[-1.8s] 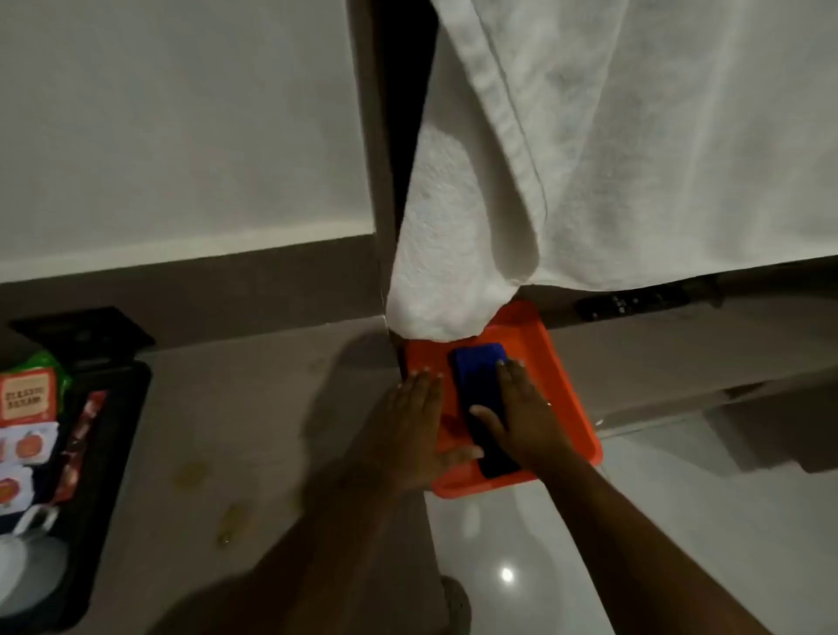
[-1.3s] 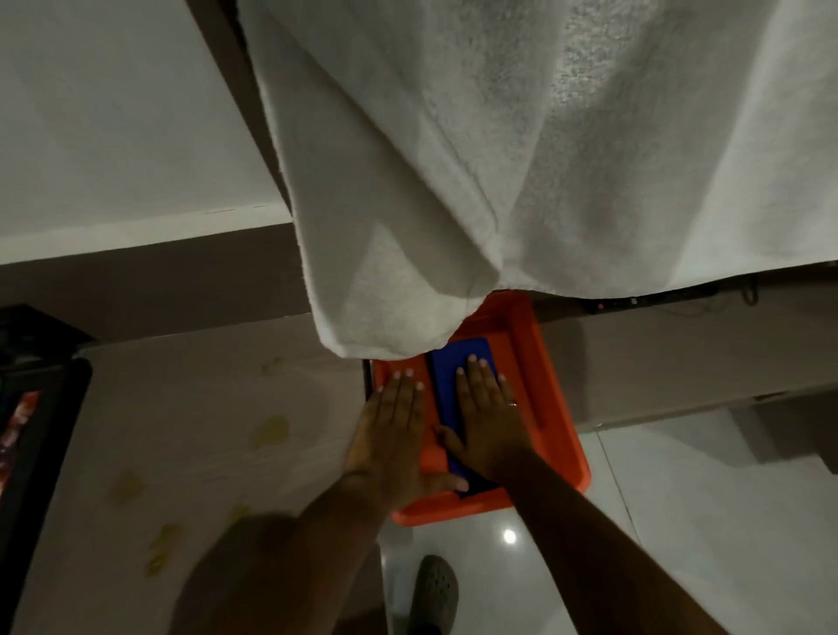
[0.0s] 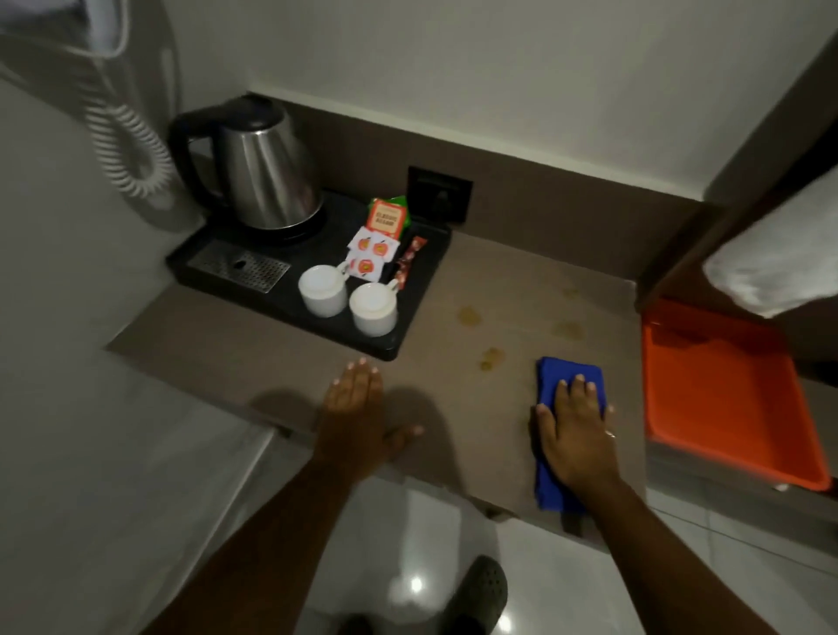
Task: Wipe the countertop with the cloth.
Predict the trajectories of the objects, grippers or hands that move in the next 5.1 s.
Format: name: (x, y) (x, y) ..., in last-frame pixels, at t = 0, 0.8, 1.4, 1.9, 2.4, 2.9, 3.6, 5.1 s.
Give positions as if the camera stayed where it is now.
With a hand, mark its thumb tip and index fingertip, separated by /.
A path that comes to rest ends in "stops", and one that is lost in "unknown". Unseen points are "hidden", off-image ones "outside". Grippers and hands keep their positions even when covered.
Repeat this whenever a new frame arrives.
blue folded cloth: (568, 432) (539, 440) (531, 419) (508, 388) (516, 324) (523, 315) (539, 344) (590, 477)
left hand: (421, 426)/(370, 392) (399, 395)/(323, 351) (388, 385)/(316, 346) (388, 385)/(318, 350) (386, 385)/(318, 351) (385, 386)/(320, 350) (386, 383)/(312, 345) (385, 385)/(312, 349)
right hand: (541, 404)/(565, 380) (516, 420)/(531, 385) (510, 400)/(524, 369) (487, 371)/(501, 342) (497, 307)/(521, 293) (503, 300)/(523, 284) (523, 328)/(552, 317) (570, 452)/(611, 443)

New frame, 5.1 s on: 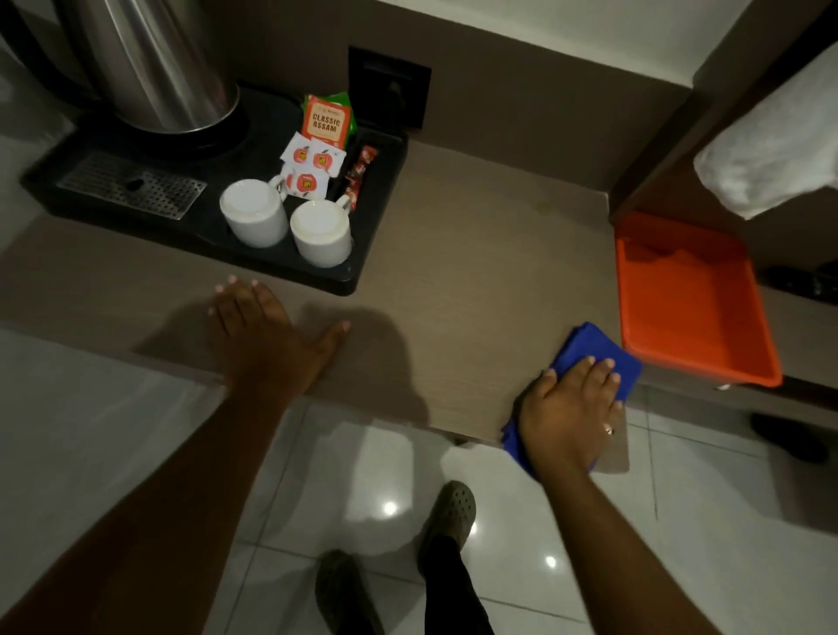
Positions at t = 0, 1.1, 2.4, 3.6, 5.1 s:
blue folded cloth: (572, 399) (502, 348) (455, 204) (498, 288) (574, 396)
left hand: (345, 325)/(249, 289) (345, 323)/(252, 288) (342, 324)/(255, 290) (342, 322)/(255, 287) (500, 362)/(447, 328)
right hand: (551, 377)/(591, 363) (471, 335)/(489, 297) (426, 190)/(439, 169) (475, 271)/(512, 258) (588, 371)/(581, 344)

